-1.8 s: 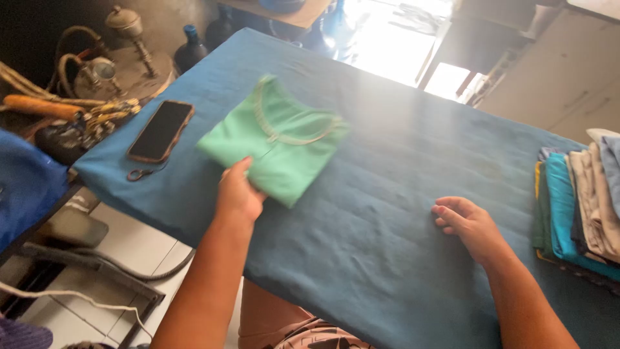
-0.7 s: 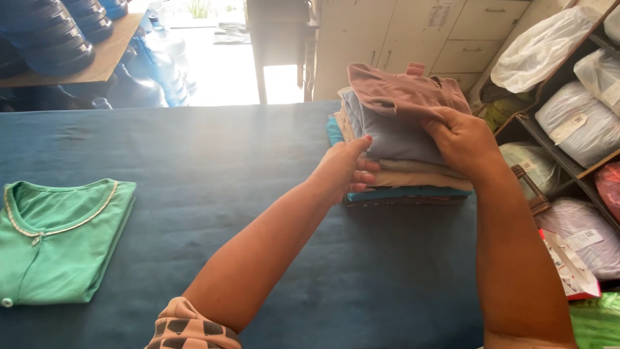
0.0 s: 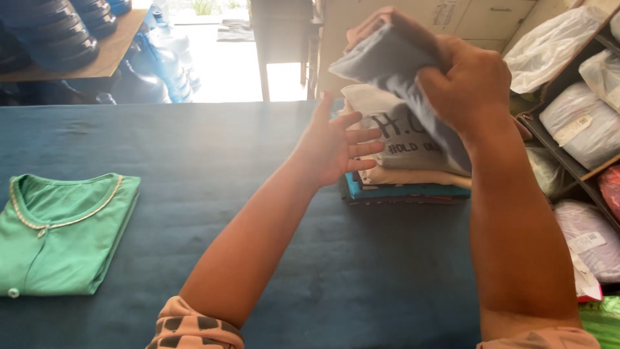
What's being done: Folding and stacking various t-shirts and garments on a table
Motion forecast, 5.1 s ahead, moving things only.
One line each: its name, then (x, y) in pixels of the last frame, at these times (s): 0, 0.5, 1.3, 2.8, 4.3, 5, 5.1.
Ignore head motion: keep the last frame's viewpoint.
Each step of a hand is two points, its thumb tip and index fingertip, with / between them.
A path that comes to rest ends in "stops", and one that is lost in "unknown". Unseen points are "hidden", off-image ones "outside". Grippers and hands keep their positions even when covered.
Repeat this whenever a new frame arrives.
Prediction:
dusty pink and blue-grey folded shirts: (402, 68) (245, 245) (24, 206) (93, 220) stops
grey H.O.P.E shirt with beige shirt: (402, 136) (402, 136) (402, 136) (411, 122) outside (20, 293) (20, 293)
cream blouse with teal folded garments: (407, 192) (407, 192) (407, 192) (407, 192) (407, 192) (416, 136) (412, 134)
left hand: (327, 92)/(361, 114) (193, 252)/(199, 241) outside (394, 114)/(383, 112) (89, 232)/(62, 200) (377, 121)/(367, 145) (390, 139)/(367, 145)
right hand: (432, 69)/(426, 40) (263, 283)/(264, 252) (77, 215)/(120, 199) (434, 177)/(462, 136) (323, 214)/(314, 190) (391, 173)/(402, 144) (447, 167)/(447, 172)

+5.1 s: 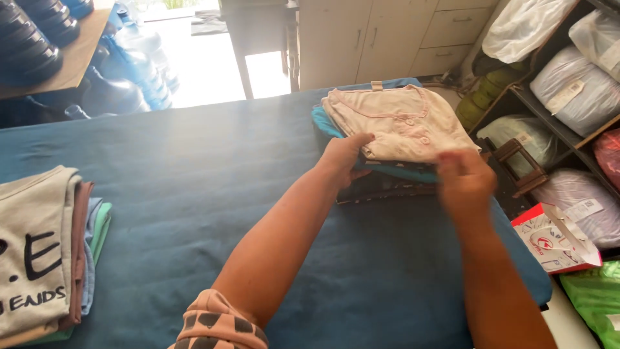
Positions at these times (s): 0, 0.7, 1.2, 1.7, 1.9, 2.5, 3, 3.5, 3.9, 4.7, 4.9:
cream blouse with teal folded garments: (397, 126) (253, 183) outside outside stops
dark green printed t-shirt: (385, 147) (385, 147) (385, 147) (385, 147) (385, 147) (396, 150) (374, 179) (38, 174) outside (6, 216) (266, 188)
red, grey and yellow folded shirts: (316, 129) (316, 129) (316, 129) (316, 129) (316, 129) (335, 155) (393, 228) (197, 213) outside outside outside
left hand: (376, 132)/(353, 138) (162, 192)/(177, 147) outside unknown
right hand: (439, 156)/(439, 161) (325, 184)/(306, 167) (10, 259)/(39, 226) (317, 210)/(304, 178) (364, 199)/(354, 160) (371, 181)/(375, 154) (415, 169)/(410, 178) (154, 137)/(150, 127) outside/(10, 177) (141, 112)/(113, 92) (356, 141)/(343, 124)

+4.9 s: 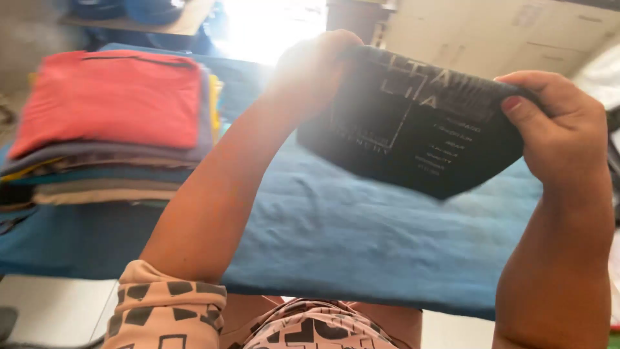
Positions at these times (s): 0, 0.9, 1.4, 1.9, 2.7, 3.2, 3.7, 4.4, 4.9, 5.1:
dark green printed t-shirt: (417, 121) (396, 187) (444, 197) (437, 192) (449, 192) (410, 196) (391, 189) (388, 206) (380, 210) (401, 221)
left hand: (343, 62)/(357, 61) (350, 173)/(345, 144) (390, 167)/(385, 156) (365, 164)/(365, 165) (332, 141)/(338, 148) (362, 192)/(364, 170) (276, 154)/(266, 145) (281, 258)/(286, 252) (292, 258)/(312, 247) (303, 266)/(311, 259)
right hand: (506, 99)/(499, 83) (442, 197)/(454, 196) (513, 211)/(518, 206) (468, 202)/(478, 203) (411, 169)/(413, 157) (462, 196)/(454, 172) (383, 115)/(388, 85) (437, 278)/(434, 266) (500, 232)/(510, 217) (524, 249)/(534, 233)

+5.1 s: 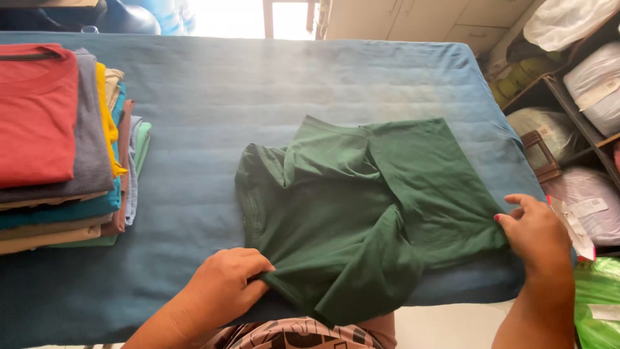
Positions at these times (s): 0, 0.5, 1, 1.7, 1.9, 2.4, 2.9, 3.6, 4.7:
left hand: (264, 283)/(272, 272) (270, 260)/(249, 275) (260, 288)/(283, 261) (310, 187)/(320, 174) (296, 244)/(313, 222) (290, 197)/(287, 190) (268, 288)/(268, 291) (300, 148)/(294, 146) (246, 162)/(256, 146)
right hand: (494, 216)/(502, 197) (402, 238)/(401, 235) (347, 141)/(348, 140) (382, 208)/(366, 184) (399, 247)/(382, 226) (395, 197)/(390, 188) (374, 272)/(371, 263) (349, 138)/(356, 126) (364, 136)/(365, 132)

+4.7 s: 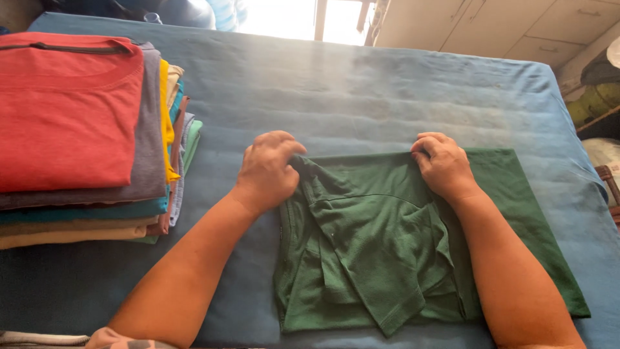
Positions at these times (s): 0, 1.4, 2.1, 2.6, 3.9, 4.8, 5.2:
left hand: (288, 169)/(300, 154) (294, 177)/(299, 165) (354, 193)/(327, 212) (343, 192)/(330, 168) (350, 240)/(350, 190) (388, 286)/(392, 238) (300, 175)/(284, 166)
right hand: (415, 155)/(416, 151) (401, 290)/(399, 291) (416, 243)/(400, 203) (427, 183)/(409, 162) (369, 199)/(372, 164) (454, 212)/(458, 184) (508, 194)/(515, 175)

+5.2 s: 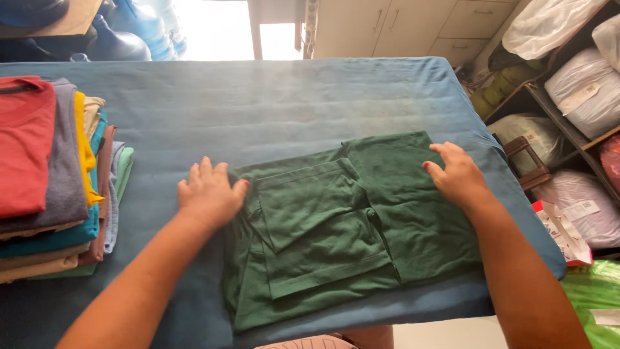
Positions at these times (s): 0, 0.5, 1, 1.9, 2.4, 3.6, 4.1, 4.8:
dark green printed t-shirt: (354, 225) (353, 222) (344, 219) (304, 220) (303, 225) (313, 220) (307, 224) (305, 223)
left hand: (244, 181)/(228, 176) (250, 175)/(240, 177) (229, 159)/(227, 155) (379, 215)/(366, 182) (368, 208)/(348, 168) (280, 289)/(282, 238) (229, 229)/(219, 227) (218, 236)/(214, 225)
right hand: (431, 167)/(435, 150) (296, 339)/(287, 290) (271, 276)/(275, 276) (384, 181)/(400, 158) (368, 188)/(381, 162) (360, 259)/(357, 226) (322, 219)/(325, 211) (316, 222)/(315, 212)

